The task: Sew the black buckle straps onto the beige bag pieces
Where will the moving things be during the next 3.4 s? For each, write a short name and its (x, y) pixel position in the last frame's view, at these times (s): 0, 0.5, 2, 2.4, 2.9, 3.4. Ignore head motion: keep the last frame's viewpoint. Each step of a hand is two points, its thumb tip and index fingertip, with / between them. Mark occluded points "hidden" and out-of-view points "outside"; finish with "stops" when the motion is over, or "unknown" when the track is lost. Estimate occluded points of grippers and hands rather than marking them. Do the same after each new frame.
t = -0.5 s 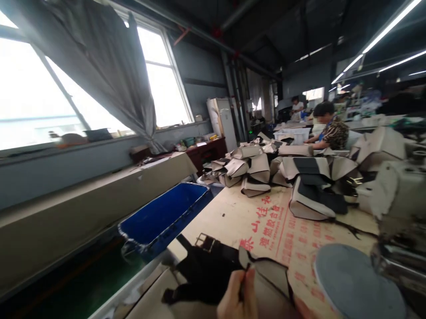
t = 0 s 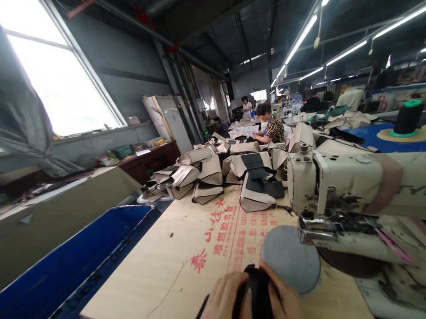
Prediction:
beige bag with black buckle strap: (254, 297) (295, 264) (306, 265) (301, 266) (304, 268) (307, 266)
right hand: (269, 284)/(260, 266) (303, 251)/(290, 240) (305, 265)/(311, 267) (308, 255)/(316, 258) (310, 251)/(305, 249) (304, 245)/(297, 243)

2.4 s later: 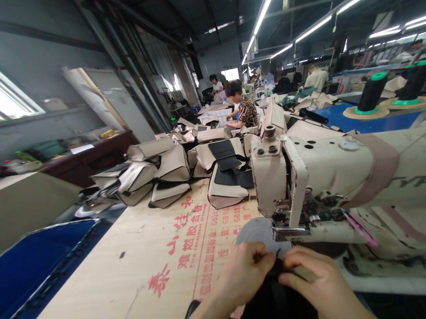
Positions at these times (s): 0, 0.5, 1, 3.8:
beige bag with black buckle strap: (274, 297) (277, 304) (281, 300) (212, 242)
left hand: (272, 257)/(262, 272) (265, 273)/(273, 263) (265, 266)/(274, 269) (267, 222)/(265, 236)
right hand: (281, 279)/(291, 278) (285, 272)/(279, 269) (277, 270)/(269, 265) (277, 227)/(270, 226)

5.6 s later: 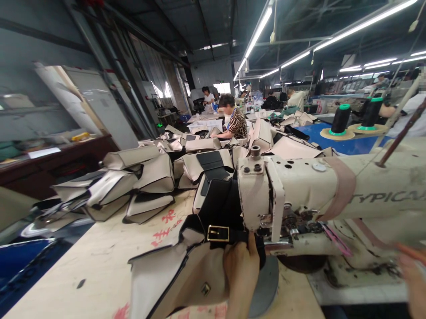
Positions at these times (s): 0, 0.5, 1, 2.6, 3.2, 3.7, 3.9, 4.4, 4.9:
beige bag with black buckle strap: (198, 255) (199, 258) (198, 258) (194, 251) (191, 252) (167, 272) (146, 283) (140, 299) (101, 299)
left hand: (250, 238)/(251, 251) (250, 238)/(251, 252) (250, 238)/(251, 253) (247, 232)/(248, 242) (246, 230)/(248, 243) (206, 255)/(218, 235) (164, 298)/(188, 266) (175, 278)/(192, 251) (177, 287)/(191, 255)

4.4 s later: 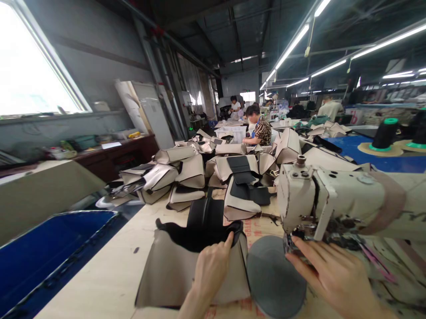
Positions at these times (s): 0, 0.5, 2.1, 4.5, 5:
beige bag with black buckle strap: (192, 261) (187, 245) outside outside outside
left hand: (216, 253)/(228, 235) (232, 252)/(242, 231) outside unknown
right hand: (298, 266)/(296, 247) (285, 246)/(281, 236) outside/(331, 304) (280, 296)/(277, 268) (305, 298)/(281, 283)

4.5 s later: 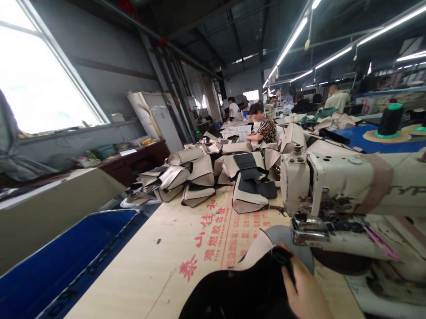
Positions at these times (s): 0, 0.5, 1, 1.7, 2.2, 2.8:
beige bag with black buckle strap: (243, 288) (291, 285) (296, 279) (292, 275) (291, 273) (287, 269)
right hand: (284, 268)/(281, 247) (304, 266)/(283, 255) (302, 265)/(290, 250) (297, 259)/(286, 250) (298, 256)/(293, 258) (293, 256)/(291, 263)

